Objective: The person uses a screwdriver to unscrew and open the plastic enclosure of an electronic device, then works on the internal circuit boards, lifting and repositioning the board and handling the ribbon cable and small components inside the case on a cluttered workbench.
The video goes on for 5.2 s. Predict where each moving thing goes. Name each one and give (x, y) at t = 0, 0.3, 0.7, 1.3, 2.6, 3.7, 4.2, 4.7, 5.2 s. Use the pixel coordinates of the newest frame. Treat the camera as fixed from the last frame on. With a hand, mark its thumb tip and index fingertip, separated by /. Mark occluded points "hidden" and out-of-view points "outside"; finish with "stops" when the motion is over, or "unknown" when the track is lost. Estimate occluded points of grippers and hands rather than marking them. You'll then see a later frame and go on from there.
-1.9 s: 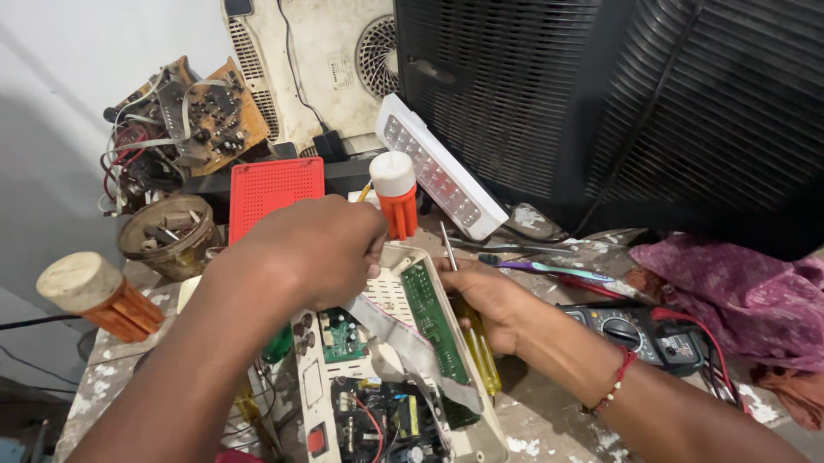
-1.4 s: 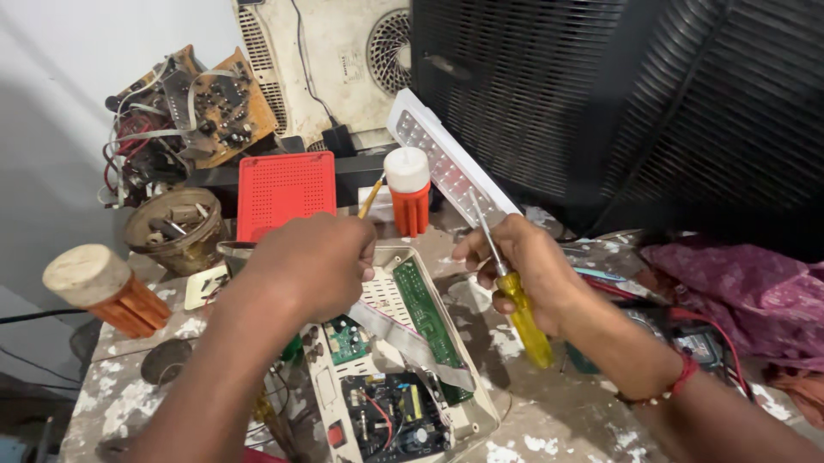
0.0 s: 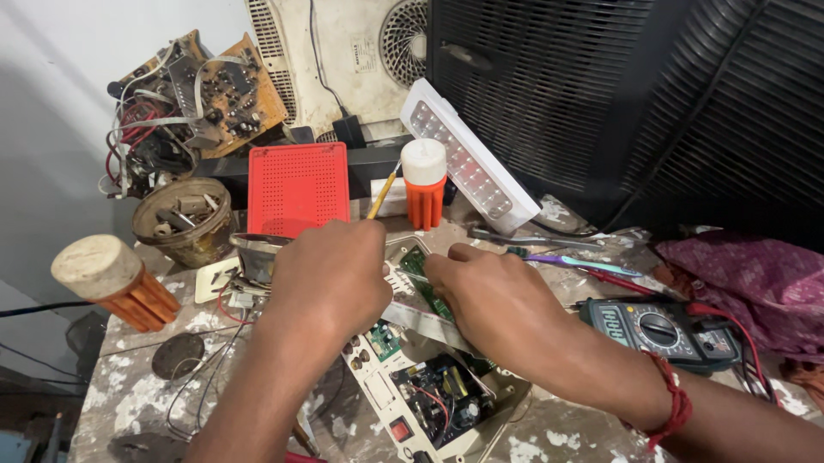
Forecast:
cream plastic device enclosure: (427, 354) (431, 353) (435, 353) (434, 350) (418, 324) (447, 355) stops
long narrow green circuit board: (435, 296) (437, 297) (445, 297) (447, 296) (442, 262) (467, 303) (477, 309) stops
small metal piece: hidden hidden hidden hidden hidden hidden (460, 251) (468, 275) hidden
left hand: (363, 281)/(364, 267) (367, 281)/(366, 267) (374, 281)/(373, 267) (379, 279)/(377, 264) (368, 256)/(367, 252) (417, 273)/(409, 263) (448, 264)/(453, 251) (461, 289)/(468, 244) (399, 266)/(385, 228)
right hand: (450, 288)/(445, 284) (458, 289)/(449, 283) (455, 288)/(451, 280) (467, 284)/(457, 275) (444, 277)/(456, 264) (460, 296)/(468, 286) (468, 259)/(457, 273) (481, 282)/(477, 281) (533, 282)/(523, 268)

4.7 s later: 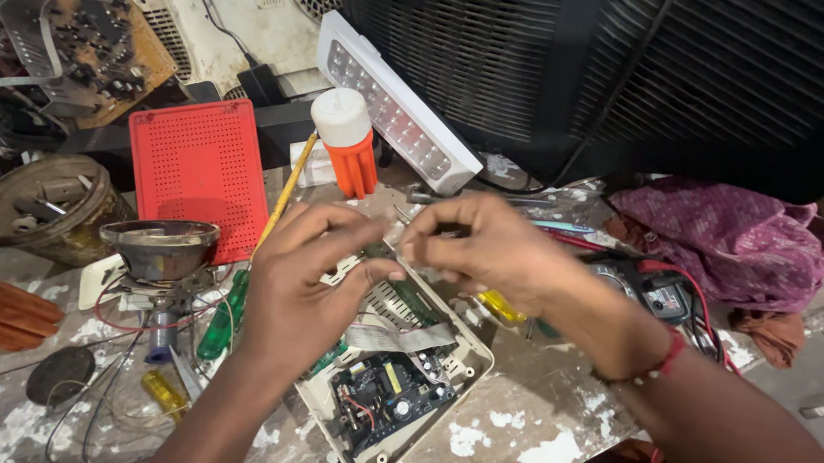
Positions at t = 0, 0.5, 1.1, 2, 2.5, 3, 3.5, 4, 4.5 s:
long narrow green circuit board: (418, 301) (418, 301) (418, 301) (353, 280) (379, 287) (384, 295) (365, 282) stops
left hand: (387, 267)/(388, 216) (321, 244)/(299, 200) (319, 262)/(312, 239) (321, 276)/(334, 231) (330, 274)/(333, 248) (323, 269)/(325, 260) stops
right hand: (414, 255)/(411, 254) (477, 248)/(467, 233) (411, 263)/(422, 247) (375, 280)/(381, 261) (377, 276)/(386, 266) (378, 276)/(382, 265) (372, 270)/(372, 258) (368, 273)/(361, 253) (364, 269)/(371, 256)

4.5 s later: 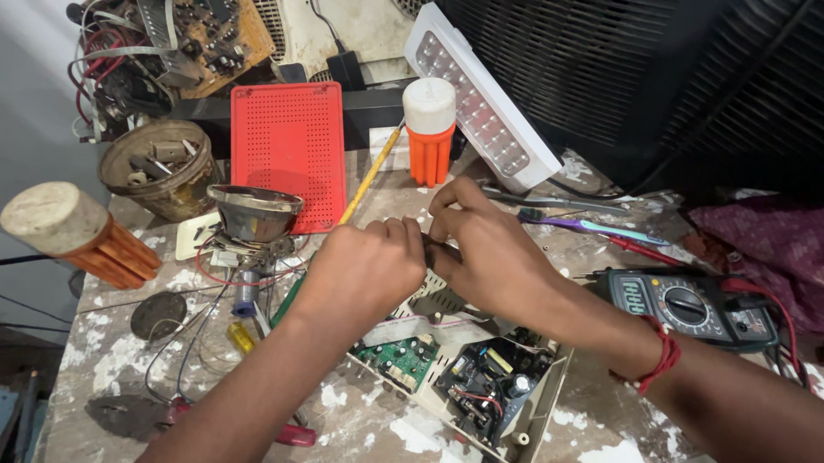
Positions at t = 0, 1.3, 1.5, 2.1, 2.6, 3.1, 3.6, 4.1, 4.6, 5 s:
cream plastic device enclosure: (451, 341) (451, 337) (453, 338) (452, 339) (454, 339) (456, 341) (457, 343) (462, 357) (450, 363) (442, 348)
long narrow green circuit board: (440, 266) (447, 273) (448, 273) (453, 278) (454, 278) (458, 279) (456, 279) (463, 296) (462, 301) (465, 292)
left hand: (391, 255)/(393, 243) (389, 263)/(389, 238) (392, 262)/(394, 231) (396, 260)/(389, 239) (400, 260)/(400, 240) (405, 260)/(401, 243) (392, 257)/(393, 225) (376, 266)/(387, 257) (369, 271)/(388, 259) (386, 254)/(402, 224)
right hand: (435, 257)/(443, 245) (455, 269)/(458, 257) (455, 270)/(460, 262) (455, 291)/(467, 270) (459, 282)/(468, 270) (460, 278)/(466, 270) (460, 283)/(467, 272) (471, 292)/(467, 285) (463, 299)/(466, 291) (462, 278)/(476, 275)

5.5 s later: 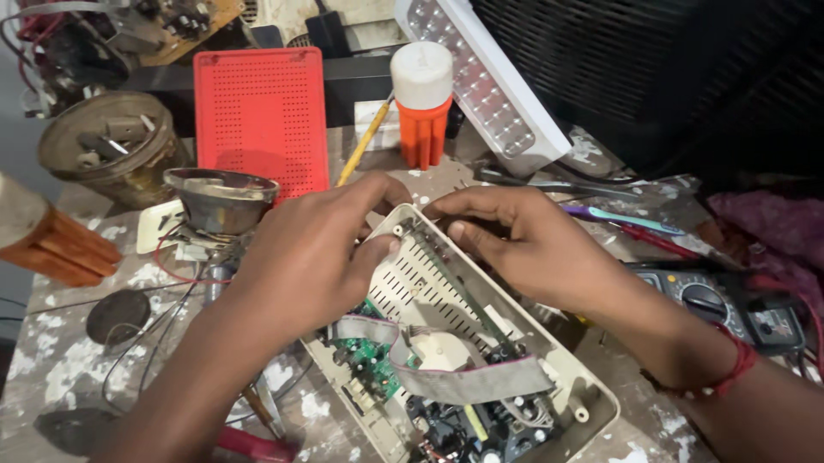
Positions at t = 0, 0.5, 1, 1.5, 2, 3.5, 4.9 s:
large yellow-handled screwdriver: (525, 261) (525, 261) (525, 261) (544, 256) (541, 236) (531, 253) (548, 304)
small metal piece: hidden (441, 223) (464, 192) hidden hidden hidden hidden
left hand: (394, 245)/(398, 198) (402, 245)/(403, 200) (403, 246)/(406, 202) (400, 245)/(399, 203) (397, 258)/(412, 205) (380, 254)/(404, 226) (385, 241)/(410, 208)
right hand: (452, 236)/(428, 218) (455, 233)/(442, 220) (480, 209)/(468, 194) (521, 268)/(534, 239) (512, 252)/(516, 222) (505, 264)/(512, 248) (468, 229)/(466, 203)

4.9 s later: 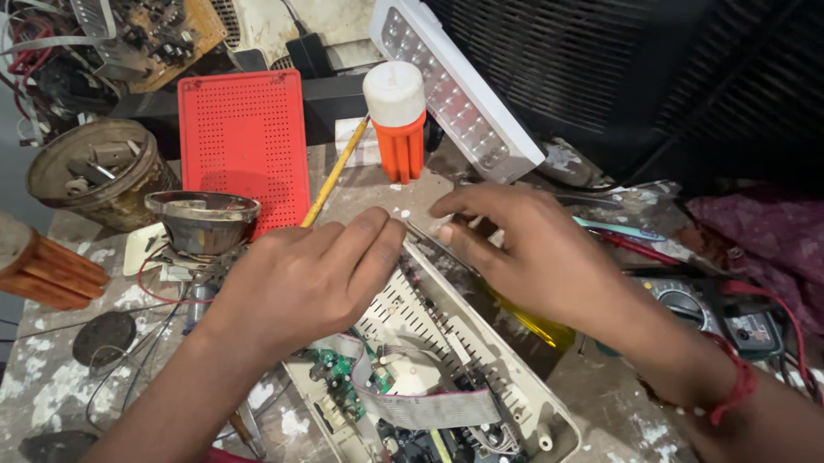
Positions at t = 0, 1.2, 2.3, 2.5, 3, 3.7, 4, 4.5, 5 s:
long narrow green circuit board: (445, 322) (445, 322) (436, 326) (425, 313) (422, 305) (409, 292) (411, 294) (423, 289) (430, 302)
left hand: (360, 257)/(382, 224) (373, 261)/(394, 229) (385, 273)/(402, 233) (387, 276)/(401, 236) (396, 283)/(403, 237) (382, 276)/(394, 233) (386, 273)/(391, 237) (395, 266)/(396, 240) (397, 267)/(399, 232)
right hand: (443, 242)/(441, 216) (438, 242)/(429, 225) (438, 310)/(458, 293) (441, 335)/(455, 315) (449, 328)/(466, 315) (429, 317)/(458, 291) (435, 313)/(461, 286) (429, 308)/(462, 282) (432, 260)/(431, 249)

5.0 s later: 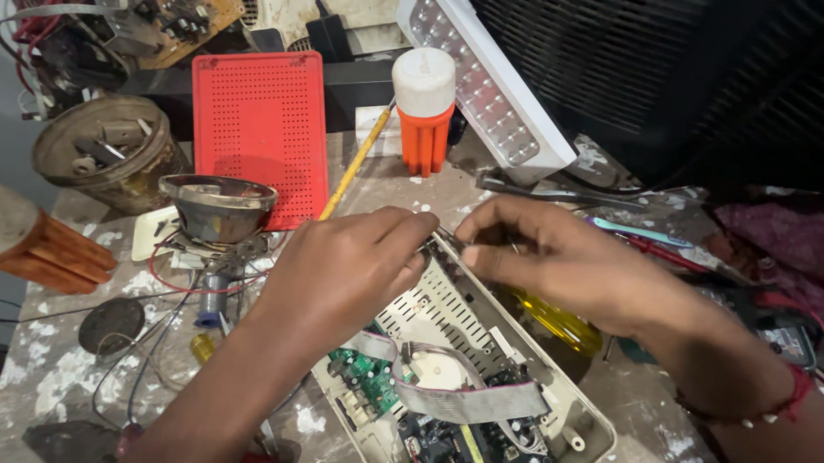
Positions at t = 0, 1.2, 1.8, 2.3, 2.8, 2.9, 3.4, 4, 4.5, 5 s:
cream plastic device enclosure: (448, 363) (471, 337) (446, 324) (450, 324) (453, 324) stops
long narrow green circuit board: (476, 309) (505, 290) (456, 299) (461, 304) hidden hidden hidden hidden hidden hidden
small metal piece: hidden hidden hidden (514, 190) (507, 177) (505, 183) (495, 190) (500, 196) (501, 196) (491, 192)
left hand: (422, 265)/(426, 229) (458, 204)/(453, 227) (451, 192)/(430, 198) (473, 210)/(449, 211) (480, 218)/(444, 186) (482, 220)/(446, 188) (485, 221)/(449, 192) stops
right hand: (460, 260)/(454, 247) (464, 253)/(491, 262) (522, 234)/(484, 196) (521, 196)/(526, 150) (526, 178)/(518, 155) (519, 184)/(513, 161) (504, 196)/(504, 179) (511, 197)/(515, 180) (510, 197)/(518, 179) (508, 202)/(497, 182)

